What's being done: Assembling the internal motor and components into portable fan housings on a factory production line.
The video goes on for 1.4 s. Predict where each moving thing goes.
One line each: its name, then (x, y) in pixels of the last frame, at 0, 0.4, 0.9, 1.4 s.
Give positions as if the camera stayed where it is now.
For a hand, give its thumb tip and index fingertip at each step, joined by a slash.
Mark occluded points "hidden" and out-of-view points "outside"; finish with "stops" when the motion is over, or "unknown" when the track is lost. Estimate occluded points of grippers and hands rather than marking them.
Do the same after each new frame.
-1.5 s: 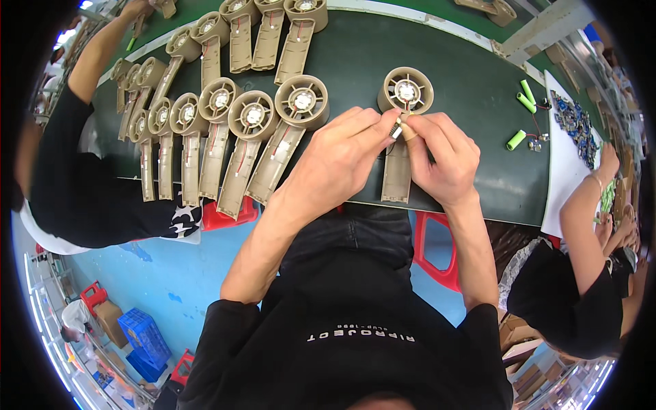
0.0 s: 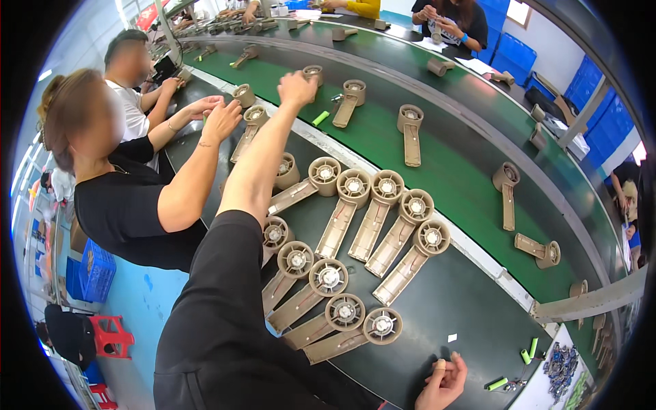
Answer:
beige fan housing with motor: (311, 79) (301, 68) (422, 319) (432, 348)
left hand: (320, 81)/(307, 78) (302, 80)/(298, 86) (360, 342)/(357, 328) (400, 369)/(394, 364)
right hand: (440, 362)/(452, 354) (440, 358)/(449, 350) (535, 365)/(540, 361) (548, 350)/(550, 346)

